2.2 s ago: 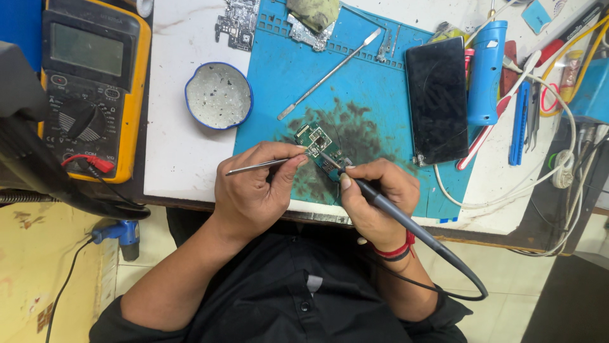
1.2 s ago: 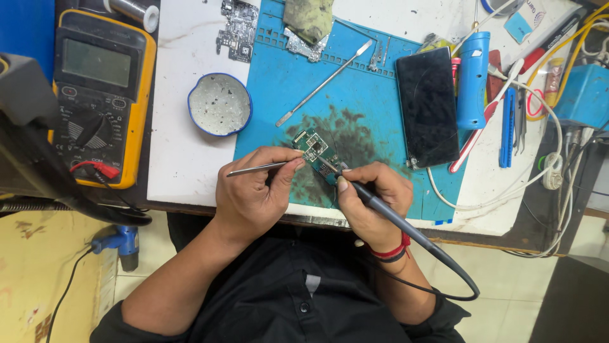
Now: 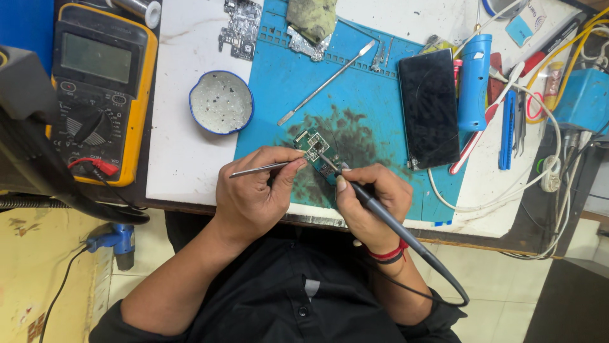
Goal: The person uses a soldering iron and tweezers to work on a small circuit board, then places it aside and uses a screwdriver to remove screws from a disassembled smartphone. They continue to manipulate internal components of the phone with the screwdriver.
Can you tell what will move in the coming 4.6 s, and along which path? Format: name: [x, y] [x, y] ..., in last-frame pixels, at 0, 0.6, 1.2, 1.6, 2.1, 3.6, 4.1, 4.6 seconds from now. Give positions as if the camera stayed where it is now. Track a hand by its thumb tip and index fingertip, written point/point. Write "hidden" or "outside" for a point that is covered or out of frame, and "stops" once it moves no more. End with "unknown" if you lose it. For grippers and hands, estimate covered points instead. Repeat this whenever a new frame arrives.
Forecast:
grey soldering iron: [378, 209] [373, 209] [374, 211] [374, 211] [374, 211] [360, 194] [369, 214] [367, 215]
long metal tweezers: [267, 167] [260, 158] [260, 162] [260, 163] [260, 163] [250, 159] [262, 154] [261, 157]
small green circuit board: [323, 155] [323, 155] [323, 155] [323, 155] [323, 155] [320, 137] stops
left hand: [302, 160]/[298, 154] [296, 152]/[292, 145] [296, 156]/[292, 149] [296, 156]/[292, 149] [296, 156]/[292, 149] [289, 153]/[286, 148] [298, 151]/[294, 145] [299, 152]/[295, 148]
right hand: [342, 178]/[346, 172] [336, 178]/[342, 172] [335, 181]/[340, 175] [336, 179]/[342, 174] [334, 181]/[340, 176] [338, 169]/[358, 144] [339, 184]/[345, 180] [336, 183]/[344, 181]

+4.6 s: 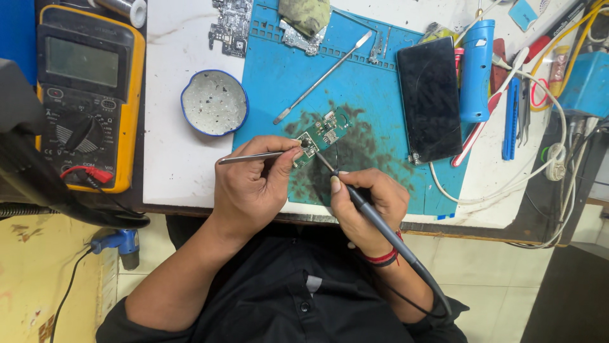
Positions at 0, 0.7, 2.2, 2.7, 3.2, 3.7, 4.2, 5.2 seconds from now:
right hand: [336, 180]/[344, 177] [336, 180]/[344, 178] [336, 176]/[352, 161] [323, 177]/[340, 171] [322, 176]/[338, 171] stops

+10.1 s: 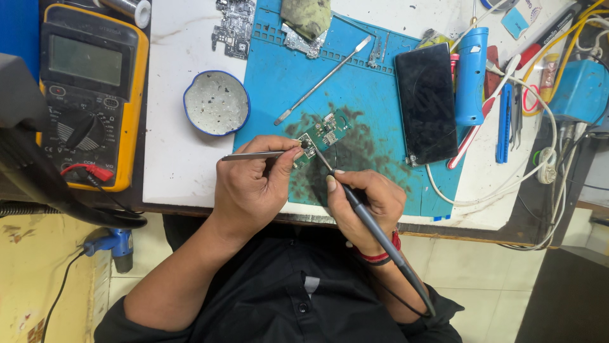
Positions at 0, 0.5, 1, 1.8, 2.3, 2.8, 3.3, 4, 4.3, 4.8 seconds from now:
grey soldering iron: [363, 211] [364, 199] [342, 185] [367, 207] stops
small green circuit board: [319, 135] [319, 135] [318, 148] stops
right hand: [332, 178]/[340, 174] [339, 166]/[342, 151] [322, 167]/[339, 138] [334, 178]/[341, 178] stops

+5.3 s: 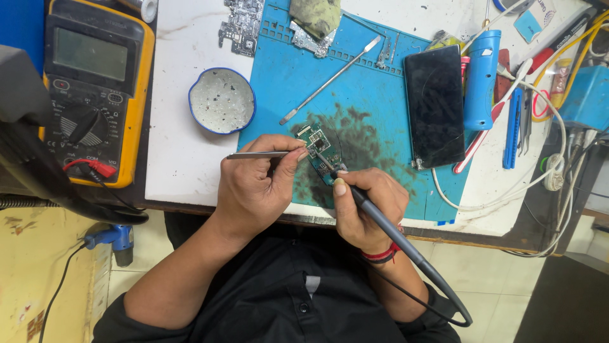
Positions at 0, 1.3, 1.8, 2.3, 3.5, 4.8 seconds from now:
grey soldering iron: [370, 209] [370, 210] [368, 212] [368, 211] [431, 162] [345, 70]
long metal tweezers: [266, 154] [266, 155] [266, 155] [266, 155] [269, 146] [220, 167]
black phone display panel: [434, 107] [434, 107] [434, 107] [434, 107] [432, 102] [414, 86]
left hand: [301, 149]/[298, 146] [301, 149]/[298, 146] [300, 149]/[297, 147] [301, 149]/[298, 147] [302, 145]/[297, 142] [253, 164]/[263, 159]
right hand: [338, 178]/[345, 177] [340, 184]/[350, 177] [338, 186]/[344, 180] [338, 184]/[345, 180] [405, 140]/[463, 121] [306, 60]/[315, 49]

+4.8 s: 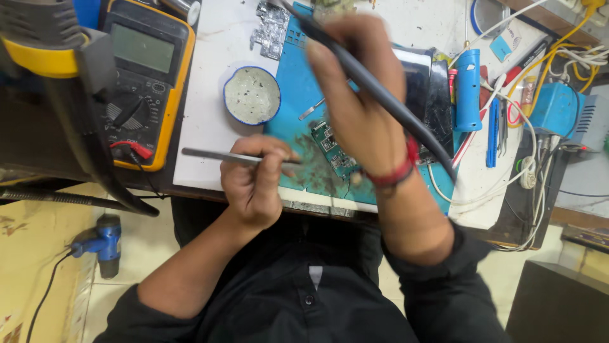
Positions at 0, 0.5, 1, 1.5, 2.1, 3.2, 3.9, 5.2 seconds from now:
long metal tweezers: [242, 158] [208, 236] [120, 263] [276, 153] hidden [368, 29] stops
small green circuit board: [335, 151] [335, 151] [335, 151] [324, 134] [338, 147] [426, 17] stops
smartphone with cracked screen: [439, 110] [439, 110] [439, 110] [439, 110] [439, 110] [444, 119] [337, 148] [330, 145]
white phone back cover: hidden hidden hidden hidden hidden hidden [335, 147] [344, 173]
left hand: [272, 156]/[279, 154] [235, 232]/[248, 234] [132, 259]/[151, 220] [281, 149]/[295, 147] [340, 49]/[332, 26] [382, 149]/[388, 98] [334, 186]/[336, 145] [331, 178]/[331, 172]
right hand: [327, 63]/[334, 55] outside [254, 14]/outside [323, 143]/[328, 129] [317, 165]/[339, 133] [443, 138]/[441, 140] [379, 176]/[388, 159] [351, 188]/[366, 177]

